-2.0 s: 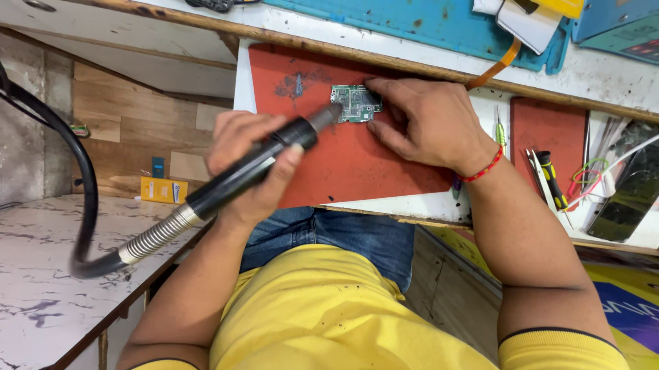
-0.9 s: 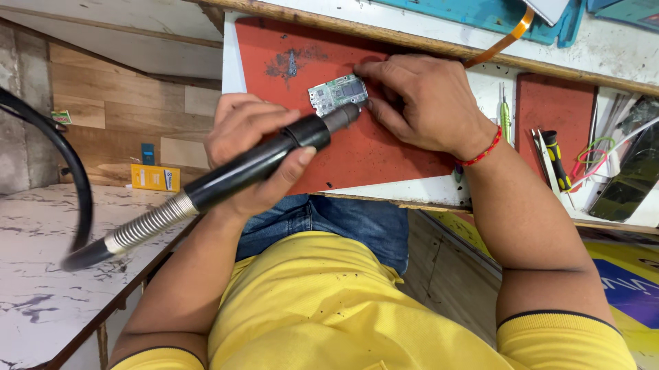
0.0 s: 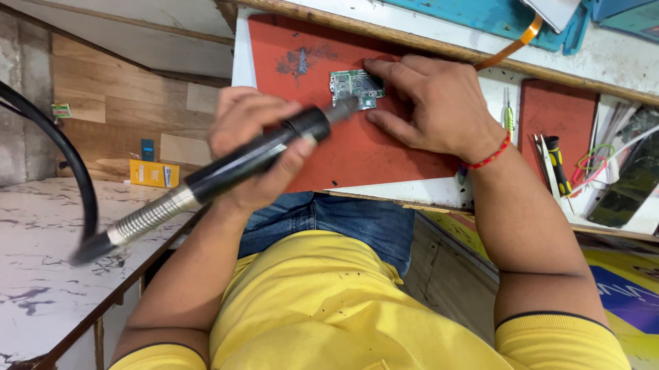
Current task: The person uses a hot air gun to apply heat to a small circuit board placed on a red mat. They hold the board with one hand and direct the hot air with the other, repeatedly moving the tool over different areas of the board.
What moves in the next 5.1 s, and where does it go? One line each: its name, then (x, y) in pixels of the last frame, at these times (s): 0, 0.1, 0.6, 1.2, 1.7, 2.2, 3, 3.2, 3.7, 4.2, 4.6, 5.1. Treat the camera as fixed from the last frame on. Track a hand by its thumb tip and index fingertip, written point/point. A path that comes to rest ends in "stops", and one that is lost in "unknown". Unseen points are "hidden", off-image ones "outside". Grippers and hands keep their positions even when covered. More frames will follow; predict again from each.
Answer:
black hot air gun: (239, 168) (242, 168) (243, 162) (243, 157) (249, 162) (243, 158) (252, 174) (242, 163) (251, 168) (259, 167) (246, 160) (247, 155)
left hand: (313, 145)/(297, 114) (312, 145)/(294, 115) (309, 130)/(289, 100) (309, 134)/(289, 103) (320, 145)/(301, 112) (314, 142)/(297, 109) (320, 153)/(302, 121) (312, 141)/(290, 106) (319, 150)/(300, 116) (330, 155)/(310, 119) (313, 133)/(293, 100) (318, 142)/(299, 110)
right hand: (379, 114)/(374, 65) (377, 116)/(373, 68) (387, 107)/(382, 63) (388, 110)/(380, 68) (387, 115)/(377, 73) (389, 108)/(376, 75) (388, 107)/(380, 75) (386, 105)/(379, 73) (387, 107)/(381, 74) (390, 106)/(385, 72) stops

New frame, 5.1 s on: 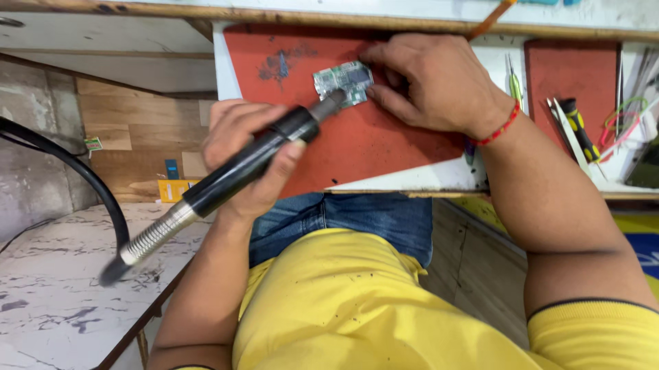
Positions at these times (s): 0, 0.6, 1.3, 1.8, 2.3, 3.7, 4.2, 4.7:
black hot air gun: (235, 169) (228, 176) (226, 174) (221, 165) (232, 173) (238, 176) (242, 186) (236, 185)
small green circuit board: (343, 83) (342, 90) (360, 83) (355, 87) (351, 92) (342, 91) (343, 90) (348, 88)
left hand: (302, 146)/(280, 117) (287, 137)/(262, 109) (279, 134)/(254, 109) (283, 132)/(261, 106) (299, 148)/(278, 120) (309, 153)/(286, 117) (312, 166)/(290, 129) (301, 155)/(277, 122)

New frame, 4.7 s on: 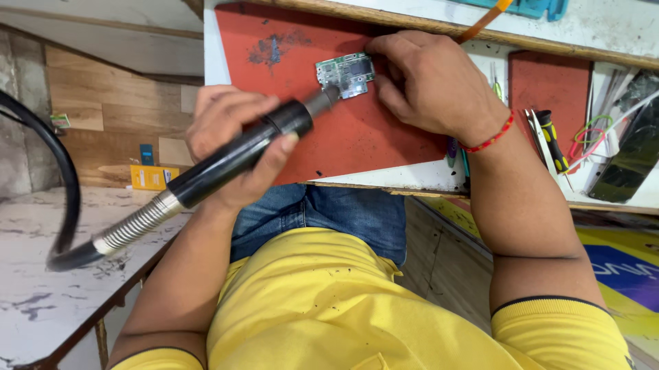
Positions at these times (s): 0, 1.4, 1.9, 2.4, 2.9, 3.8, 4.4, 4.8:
black hot air gun: (223, 163) (218, 161) (223, 160) (203, 157) (210, 151) (223, 157) (216, 147) (221, 167)
small green circuit board: (345, 75) (347, 73) (348, 76) (346, 76) (343, 84) (335, 83) (335, 88) (332, 81)
left hand: (295, 137)/(272, 101) (295, 142)/(276, 108) (293, 140)/(272, 105) (269, 121)/(246, 92) (280, 121)/(255, 85) (296, 140)/(274, 102) (285, 117)/(256, 83) (294, 147)/(272, 107)
right hand: (376, 81)/(369, 44) (375, 95)/(359, 49) (374, 94)/(358, 52) (373, 91)/(356, 51) (371, 93)/(351, 54) (366, 86)/(357, 51) (364, 89)/(354, 56) (366, 85)/(359, 54)

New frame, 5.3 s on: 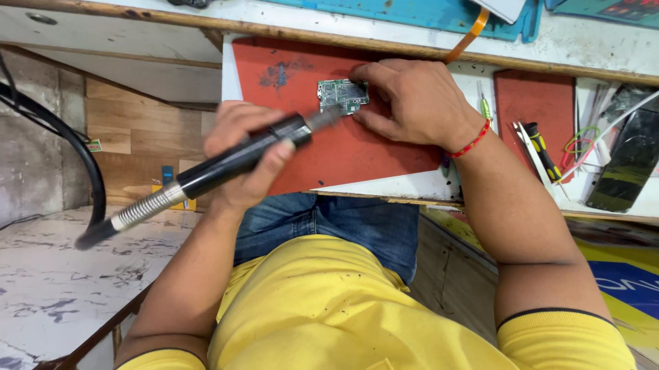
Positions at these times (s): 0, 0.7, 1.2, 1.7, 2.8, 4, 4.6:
black hot air gun: (230, 163) (225, 169) (222, 168) (213, 171) (220, 180) (225, 173) (235, 167)
small green circuit board: (343, 95) (343, 95) (342, 94) (342, 103) (330, 106) (336, 109) (329, 97)
left hand: (291, 146)/(279, 118) (289, 152)/(274, 121) (283, 137)/(261, 114) (272, 137)/(254, 112) (288, 163)/(272, 132) (291, 145)/(274, 116) (296, 147)/(278, 115)
right hand: (362, 115)/(357, 76) (365, 110)/(358, 71) (362, 110)/(354, 72) (366, 122)/(355, 81) (359, 117)/(349, 87) (361, 113)/(351, 81) (361, 102)/(350, 74)

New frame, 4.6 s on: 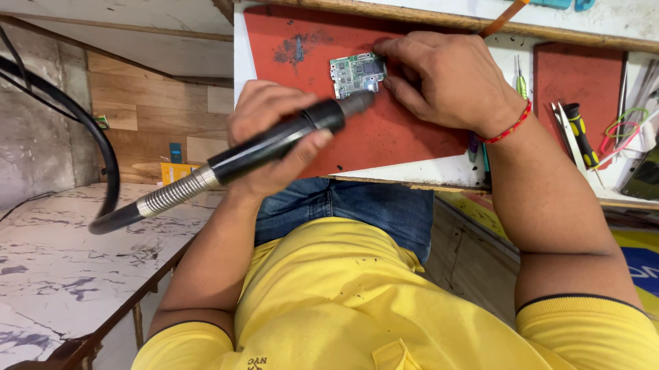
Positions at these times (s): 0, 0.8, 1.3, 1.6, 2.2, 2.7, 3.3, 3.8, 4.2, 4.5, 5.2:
black hot air gun: (261, 147) (232, 139) (239, 142) (253, 143) (250, 149) (249, 143) (257, 145) (263, 144) (260, 144) (263, 152) (258, 153)
small green circuit board: (357, 74) (367, 73) (373, 76) (371, 73) (365, 73) (362, 80) (356, 81) (358, 81) (357, 84) (358, 84) (361, 75)
left hand: (325, 128)/(305, 93) (298, 115)/(282, 86) (310, 125)/(293, 96) (318, 133)/(301, 100) (317, 128)/(296, 90) (317, 124)/(294, 90) (326, 137)/(309, 97) (329, 131)/(309, 94) (330, 130)/(309, 92) (331, 134)/(309, 95) (322, 134)/(301, 96)

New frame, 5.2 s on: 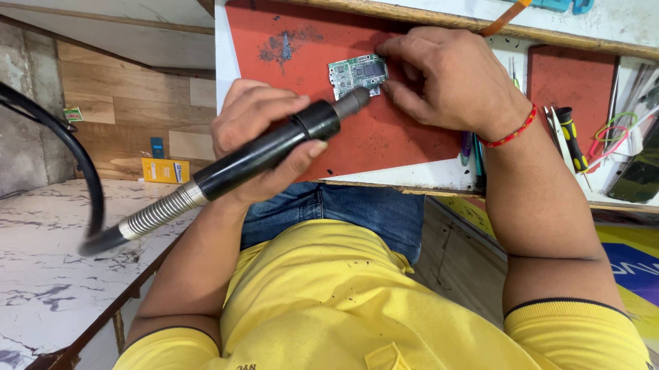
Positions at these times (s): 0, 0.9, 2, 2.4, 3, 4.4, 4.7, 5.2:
black hot air gun: (250, 157) (233, 149) (229, 150) (246, 161) (232, 151) (247, 155) (234, 141) (229, 128)
small green circuit board: (357, 76) (367, 70) (365, 82) (374, 82) (372, 87) (353, 80) (353, 81) (363, 68)
left hand: (318, 138)/(296, 98) (305, 130)/(286, 97) (295, 129)/(274, 100) (308, 134)/(292, 108) (304, 125)/(283, 99) (316, 136)/(295, 99) (305, 125)/(285, 93) (299, 115)/(275, 80)
right hand: (393, 85)/(384, 53) (392, 90)/(381, 46) (394, 102)/(380, 62) (401, 102)/(386, 58) (398, 105)/(383, 59) (386, 87)/(375, 49) stops

